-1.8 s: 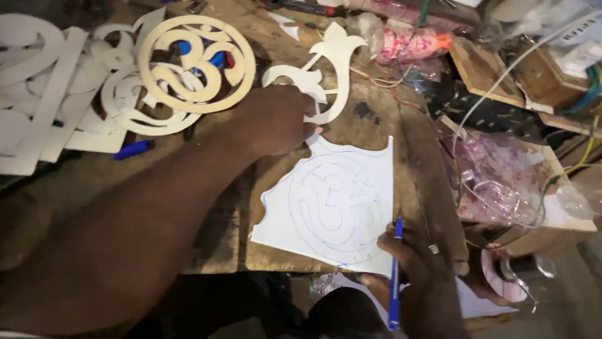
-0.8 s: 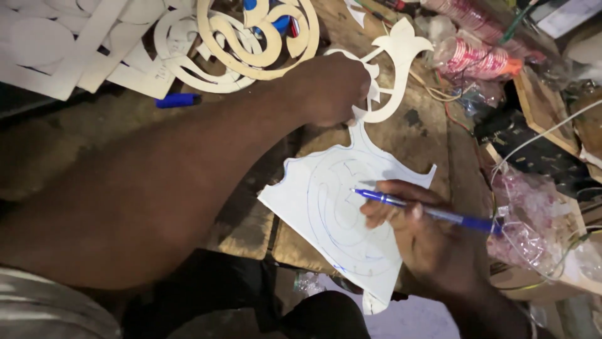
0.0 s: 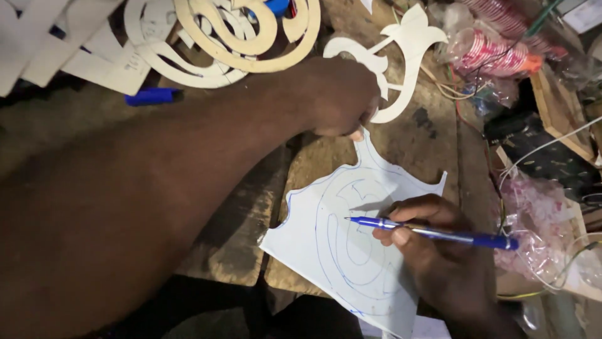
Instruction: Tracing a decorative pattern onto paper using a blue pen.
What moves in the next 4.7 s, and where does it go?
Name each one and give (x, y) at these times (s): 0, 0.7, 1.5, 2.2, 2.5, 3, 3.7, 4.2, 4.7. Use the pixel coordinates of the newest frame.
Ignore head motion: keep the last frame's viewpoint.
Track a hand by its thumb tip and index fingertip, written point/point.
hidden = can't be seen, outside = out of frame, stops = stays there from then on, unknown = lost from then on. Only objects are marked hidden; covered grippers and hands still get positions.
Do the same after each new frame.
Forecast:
blue pen: (433, 232) (417, 238) (414, 239) (413, 237) (413, 234) (415, 230) (427, 235) (441, 221) (408, 283)
white sheet with traced Om pattern: (356, 235) (357, 241) (356, 241) (356, 240) (355, 240) (356, 240) (356, 242) (367, 249) (365, 251)
left hand: (348, 136)/(353, 127) (341, 141)/(343, 132) (334, 142)/(336, 132) (346, 146)/(341, 130) (348, 146)/(344, 129) (349, 145)/(341, 129) (351, 143)/(344, 127) (344, 158)/(351, 129) (339, 163)/(341, 138)
right hand: (399, 231)/(397, 223) (386, 235)/(380, 224) (384, 236)/(378, 225) (385, 234)/(380, 221) (383, 228)/(382, 218) (384, 222)/(386, 210) (401, 232)/(398, 216) (422, 216)/(412, 200) (394, 302)/(392, 284)

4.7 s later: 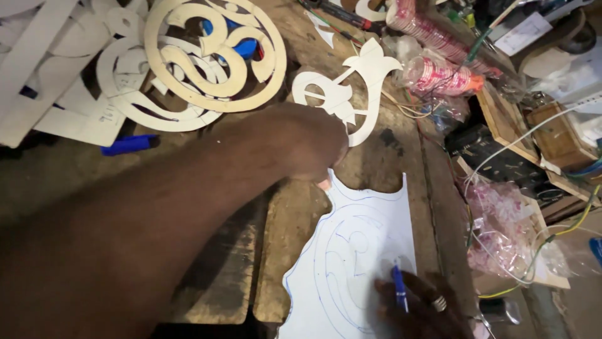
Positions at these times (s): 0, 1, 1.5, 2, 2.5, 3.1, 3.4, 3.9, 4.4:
blue pen: (403, 299) (446, 283) (486, 285) (451, 249) (434, 248) (425, 251) stops
white sheet with traced Om pattern: (356, 273) (380, 247) (383, 251) (383, 256) stops
left hand: (319, 190)/(318, 165) (323, 194)/(317, 172) (320, 173)/(316, 154) (325, 179)/(315, 156) (323, 186)/(322, 159) (324, 190)/(325, 154) (323, 187)/(329, 150) (327, 191)/(326, 153) (323, 189)/(326, 152)
right hand: (391, 321)/(386, 303) (427, 287)/(427, 268) (468, 283)/(464, 271) (456, 249)/(420, 229) (410, 251)/(403, 239) (398, 255)/(394, 244) (399, 255)/(395, 245) (399, 255)/(395, 244) (397, 249)/(394, 239)

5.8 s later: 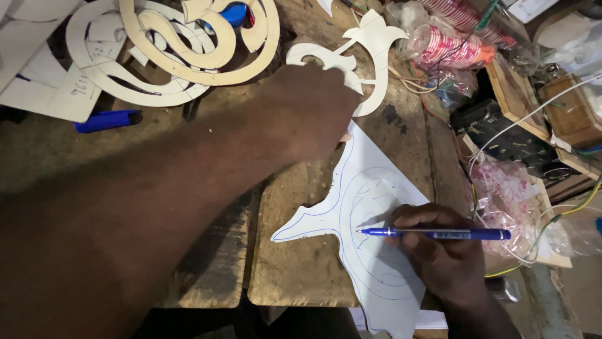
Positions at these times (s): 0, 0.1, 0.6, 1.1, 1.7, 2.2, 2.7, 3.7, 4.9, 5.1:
blue pen: (436, 234) (445, 236) (413, 289) (467, 302) (471, 248) (442, 250) (439, 248) (437, 245) (450, 233) (462, 205)
left hand: (327, 149)/(324, 123) (349, 144)/(344, 108) (370, 166)/(354, 129) (370, 178)/(341, 145) (368, 178)/(341, 142) (362, 180)/(334, 147) (362, 180)/(330, 151) (360, 180)/(330, 150) (361, 181)/(327, 155) (360, 182)/(333, 151)
right hand: (411, 238)/(404, 226) (422, 244)/(414, 232) (400, 294)/(400, 267) (426, 324)/(451, 278) (447, 248)/(434, 233) (414, 249)/(414, 236) (411, 245)/(408, 234) (410, 244)/(408, 233) (427, 230)/(422, 220) (436, 206)/(431, 198)

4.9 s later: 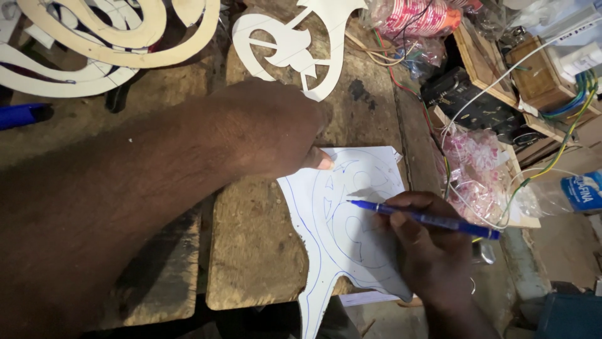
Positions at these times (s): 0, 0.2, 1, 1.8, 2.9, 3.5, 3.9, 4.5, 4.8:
blue pen: (424, 218) (436, 188) (416, 186) (415, 183) (416, 183) (412, 202) (408, 203) stops
right hand: (401, 216)/(396, 205) (410, 189)/(405, 181) (390, 189)/(387, 182) (388, 184)/(385, 176) (389, 184)/(387, 176) (384, 206)/(382, 198) stops

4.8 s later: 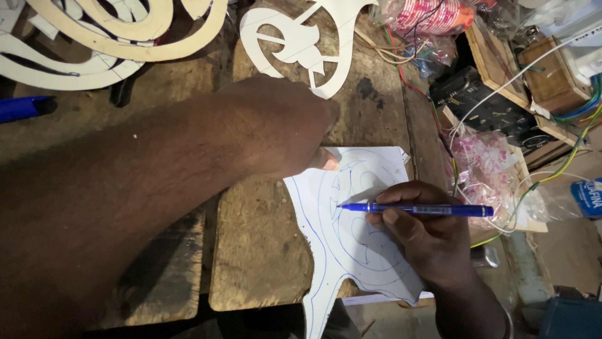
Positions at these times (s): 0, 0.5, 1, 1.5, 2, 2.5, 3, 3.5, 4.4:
blue pen: (417, 209) (418, 206) (418, 203) (417, 200) (412, 202) (410, 203) (410, 199) (410, 197) (412, 202)
right hand: (390, 211)/(386, 202) (389, 207)/(387, 198) (390, 203)/(387, 194) (388, 201)/(384, 193) (382, 206)/(377, 201) (382, 205)/(375, 199) (380, 200)/(373, 195) (380, 198)/(373, 191) (385, 204)/(380, 196)

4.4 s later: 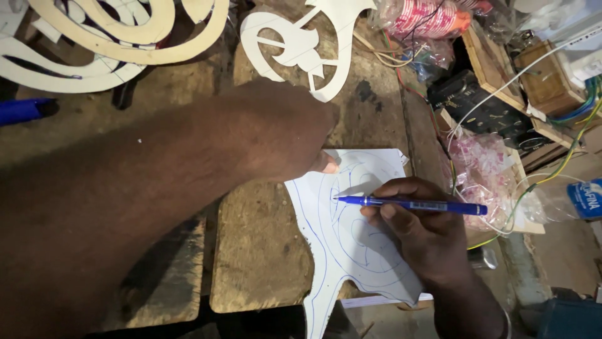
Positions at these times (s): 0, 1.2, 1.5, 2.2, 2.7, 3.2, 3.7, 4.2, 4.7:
blue pen: (412, 204) (434, 271) (421, 271) (409, 268) (423, 256) (420, 255) (418, 253) (427, 239) (434, 209)
white sheet with traced Om pattern: (358, 221) (357, 229) (343, 233) (321, 243) (319, 238) (318, 241) (310, 243) (316, 237) (343, 238)
left hand: (333, 173)/(304, 136) (334, 183)/(315, 134) (337, 186)/(314, 139) (342, 187)/(305, 148) (341, 198)/(312, 151) (341, 201)/(302, 154) (332, 165)/(314, 139) (311, 160)/(301, 147) (318, 172)/(300, 136)
right hand: (386, 206)/(380, 199) (401, 293)/(422, 238) (405, 287)/(407, 243) (392, 301)/(399, 247) (396, 294)/(403, 233) (390, 300)/(400, 227) (394, 297)/(393, 226) (405, 266)/(406, 216) (415, 228)/(418, 190)

